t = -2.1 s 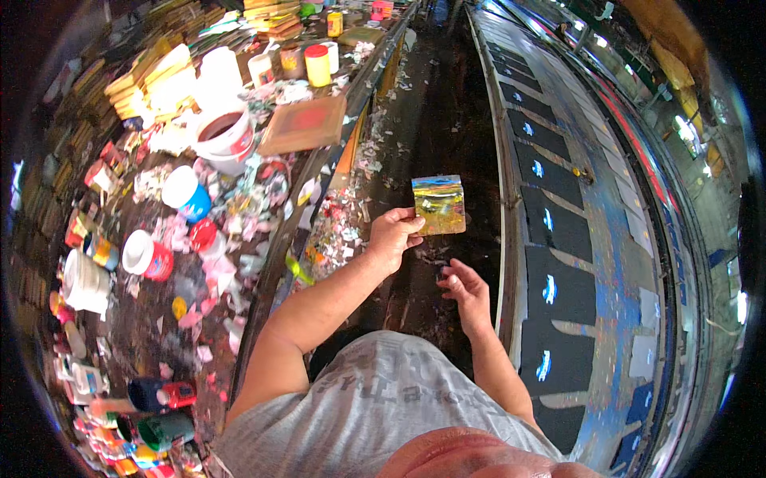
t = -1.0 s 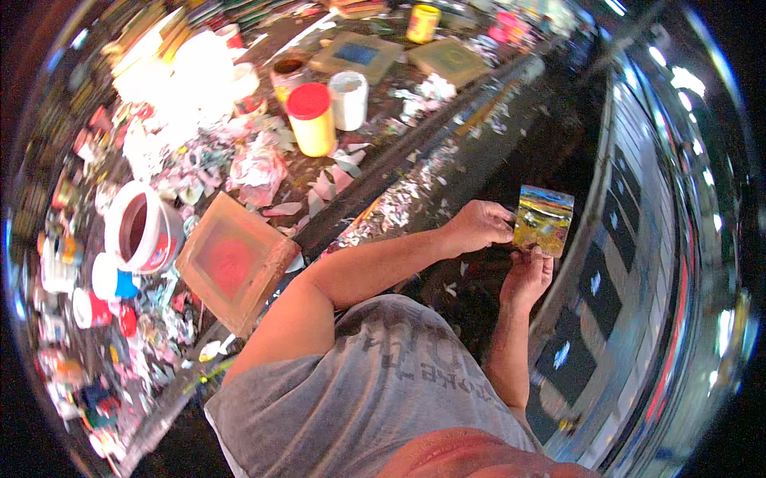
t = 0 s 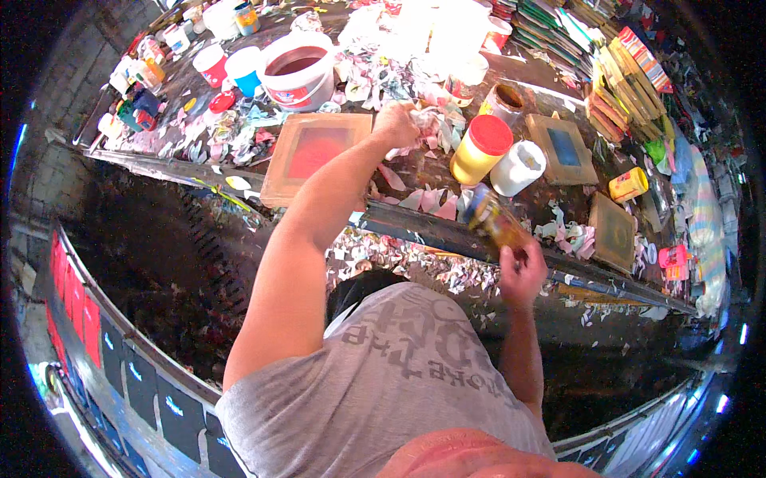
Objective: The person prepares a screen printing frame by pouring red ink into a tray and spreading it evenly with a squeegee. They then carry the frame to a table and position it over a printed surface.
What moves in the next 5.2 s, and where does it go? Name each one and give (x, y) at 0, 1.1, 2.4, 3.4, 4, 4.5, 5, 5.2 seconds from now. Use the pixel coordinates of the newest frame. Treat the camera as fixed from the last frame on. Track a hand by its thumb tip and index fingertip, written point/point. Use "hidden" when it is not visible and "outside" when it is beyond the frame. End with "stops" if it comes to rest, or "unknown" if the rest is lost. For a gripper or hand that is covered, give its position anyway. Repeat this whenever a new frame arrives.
paint-stained wooden squeegee: (497, 221) (434, 138) (409, 141) (426, 159) (393, 148) (432, 190) (487, 215) (548, 258)
wooden frame with red screen: (317, 159) (317, 159) (315, 120) (268, 76) (273, 74) (249, 98) (342, 156) (362, 164)
crumpled pink and white rags: (427, 124) (415, 79) (411, 91) stops
left hand: (414, 128)/(412, 116) (403, 65)/(397, 65) (280, 143)/(278, 116) (209, 71)/(212, 59) (227, 74)/(225, 54) (197, 81)/(202, 66) (316, 100)/(323, 100) (342, 105)/(348, 107)
right hand: (503, 246)/(512, 239) (408, 81)/(396, 86) (402, 141)/(411, 135) (437, 114)/(448, 82) (378, 94)/(395, 93) (421, 129)/(435, 120) (528, 180)/(512, 180) (575, 259)/(556, 241)

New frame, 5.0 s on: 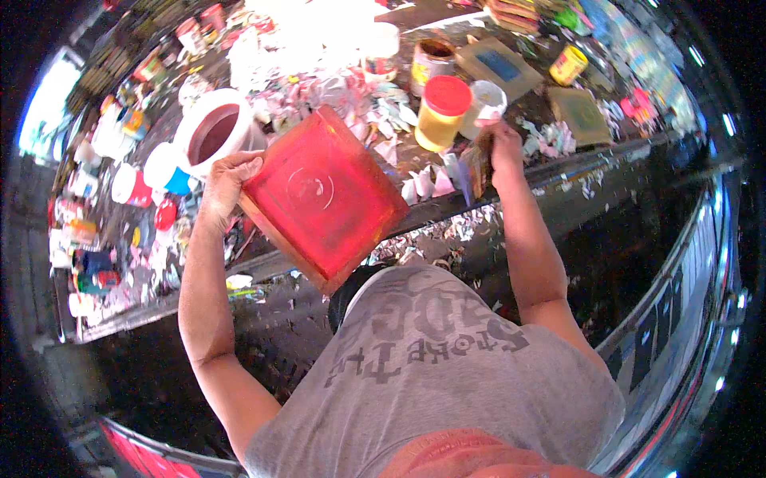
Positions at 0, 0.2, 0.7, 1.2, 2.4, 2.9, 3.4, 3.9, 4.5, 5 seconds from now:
paint-stained wooden squeegee: (475, 167) (543, 170) (559, 176) (529, 147) hidden hidden hidden hidden hidden hidden
wooden frame with red screen: (321, 197) (340, 190) stops
plastic jar of red ink: hidden hidden hidden hidden (646, 112) (646, 112) (646, 112) (645, 112) (642, 116) (664, 123)
left hand: (259, 159)/(263, 155) (283, 147)/(289, 145) (329, 102)/(326, 87) (297, 91)/(296, 74) (586, 231)/(590, 228) (610, 198)/(612, 203) (642, 181)/(650, 180) (639, 129)/(625, 107) (642, 121)/(636, 105) (657, 128)/(660, 111)
right hand: (494, 115)/(478, 123) (565, 159)/(541, 152) (577, 190)/(571, 181) (536, 153)/(536, 151) (626, 222)/(633, 218) (651, 212)/(658, 208) (664, 190)/(667, 185) (651, 114)/(652, 107) (650, 110)/(650, 106) (670, 105)/(658, 94)

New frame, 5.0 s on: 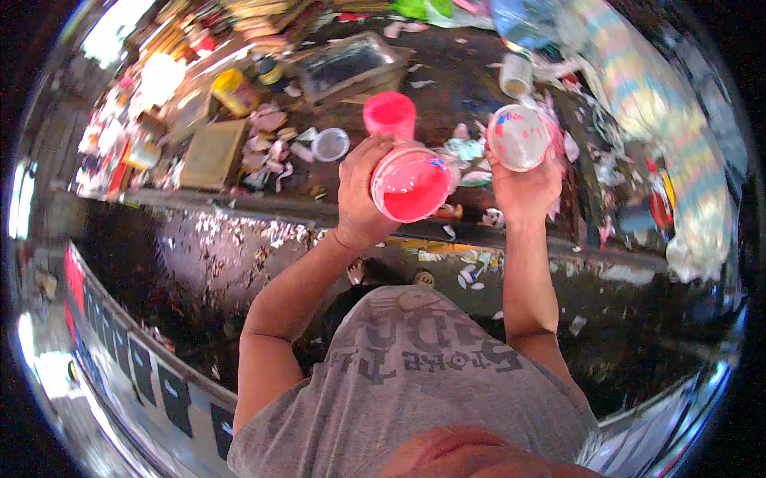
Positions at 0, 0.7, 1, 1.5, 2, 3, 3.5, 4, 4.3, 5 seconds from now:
plastic jar of red ink: (412, 183) (166, 258) (144, 275) (112, 270) (98, 275) (85, 213) (106, 177) (113, 174) (106, 178) (103, 177)
ink-stained translucent jar lid: (518, 137) (221, 199) (176, 224) (133, 217) (100, 229) (101, 150) (94, 183) (88, 205) (93, 194) (115, 176)
left hand: (418, 195)/(386, 142) (191, 257)/(155, 246) (162, 271)/(136, 267) (125, 264)/(111, 269) (108, 271)/(98, 275) (85, 217)/(86, 208) (111, 185)/(108, 168) (113, 187)/(119, 164) (110, 185)/(109, 169) (107, 181)/(106, 169)
right hand: (554, 147)/(523, 113) (227, 183)/(219, 179) (177, 209)/(174, 211) (133, 206)/(133, 208) (100, 225)/(101, 221) (98, 158)/(100, 141) (88, 194)/(94, 176) (82, 213)/(87, 202) (87, 204)/(94, 188) (107, 185)/(121, 163)

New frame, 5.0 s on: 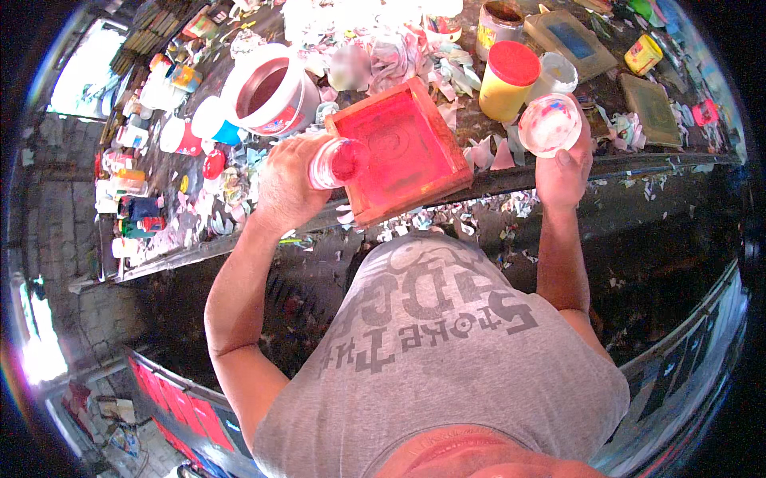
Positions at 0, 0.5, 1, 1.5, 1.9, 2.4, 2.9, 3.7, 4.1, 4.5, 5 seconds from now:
plastic jar of red ink: (332, 164) (361, 167) (383, 157) (383, 160) (374, 174) (341, 184) (248, 194) (285, 173) (279, 157) (273, 164) (277, 158)
ink-stained translucent jar lid: (551, 124) (544, 135) (571, 153) (569, 155) (545, 155) (488, 164) (416, 160) (258, 168) (244, 166) (237, 170) (250, 162)
left hand: (336, 175)/(330, 137) (352, 178)/(360, 146) (376, 171)/(378, 146) (369, 172)/(370, 154) (364, 182)/(361, 165) (354, 186)/(334, 155) (264, 190)/(239, 172) (312, 177)/(288, 156) (327, 157)/(283, 136) (319, 169)/(287, 132) (318, 165)/(287, 131)
right hand: (562, 150)/(566, 94) (545, 159)/(549, 103) (563, 173)/(571, 119) (564, 177)/(570, 121) (542, 175)/(551, 118) (483, 184)/(495, 120) (440, 174)/(438, 105) (294, 166)/(289, 125) (288, 164)/(280, 127) (280, 166)/(276, 135) (285, 163)/(286, 145)

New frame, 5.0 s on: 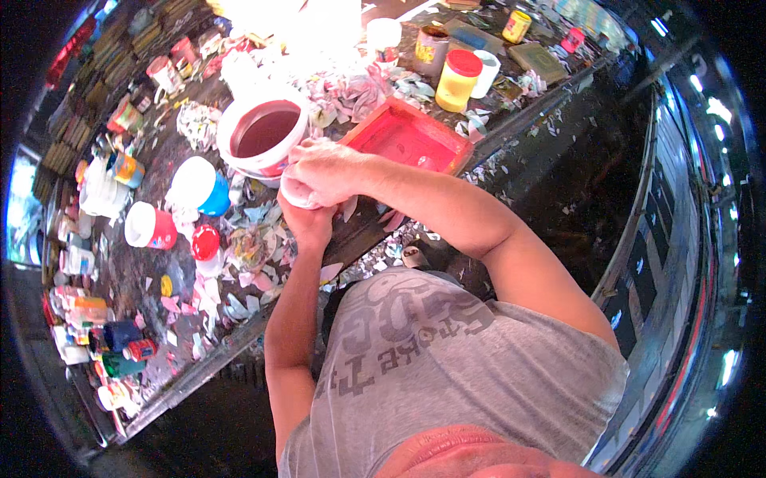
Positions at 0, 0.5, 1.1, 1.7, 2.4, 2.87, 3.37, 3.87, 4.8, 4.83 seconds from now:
paint-stained wooden squeegee: (509, 90) (509, 90) (509, 90) (504, 92) (565, 69) (475, 92) (220, 258) (226, 265) (212, 284) (213, 289)
multicolored wad of rags: (248, 245) (248, 245) (248, 245) (248, 245) (248, 252) (200, 303) (211, 258) (217, 263) (199, 254) (191, 250)
left hand: (338, 193)/(291, 173) (324, 196)/(280, 174) (318, 233)/(312, 230) (350, 244)/(346, 240) (244, 250)/(237, 237) (186, 303)/(184, 283) (201, 250)/(194, 236) (188, 253)/(200, 248) (174, 241)/(188, 235) (169, 239)/(183, 233)
right hand: (311, 197)/(304, 181) (346, 226)/(330, 203) (506, 101)/(511, 90) (506, 93)/(508, 89) (579, 61)/(581, 63) (500, 87)/(495, 52) (213, 247)/(208, 220) (224, 247)/(224, 241) (214, 265)/(216, 258) (216, 269)/(218, 261)

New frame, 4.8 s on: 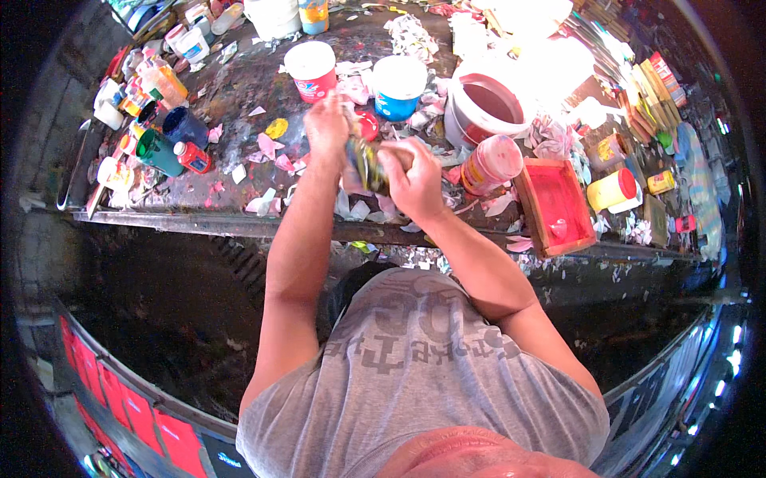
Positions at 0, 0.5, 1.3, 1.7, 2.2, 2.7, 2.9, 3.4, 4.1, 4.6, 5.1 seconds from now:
paint-stained wooden squeegee: (373, 165) (403, 158) (399, 155) (401, 154) (407, 132) (410, 209) (475, 216) (606, 215) (596, 265) (479, 295) (370, 348)
wooden frame with red screen: (557, 206) (557, 206) (557, 206) (557, 206) (557, 206) (557, 206) (557, 206) (553, 203) (589, 210) (474, 264) (312, 325)
multicolored wad of rags: (346, 117) (372, 150) (360, 127) (363, 117) (372, 138) (354, 108) (362, 133) hidden hidden hidden hidden
left hand: (337, 91)/(350, 98) (369, 141)/(380, 138) (358, 119)/(372, 124) (360, 108)/(366, 120) (376, 140)/(383, 143) (362, 113)/(339, 97) (367, 136)/(357, 113) (523, 210)/(501, 180) (537, 227)/(544, 181) (397, 284)/(378, 246) (293, 334)/(250, 312)
right hand: (382, 153)/(386, 148) (414, 132)/(411, 138) (403, 143)/(408, 136) (403, 144)/(408, 134) (412, 122)/(418, 110) (411, 212)/(421, 194) (478, 222)/(483, 205) (606, 230)/(614, 215) (609, 274)/(609, 271) (493, 314)/(487, 307) (398, 361)/(375, 362)

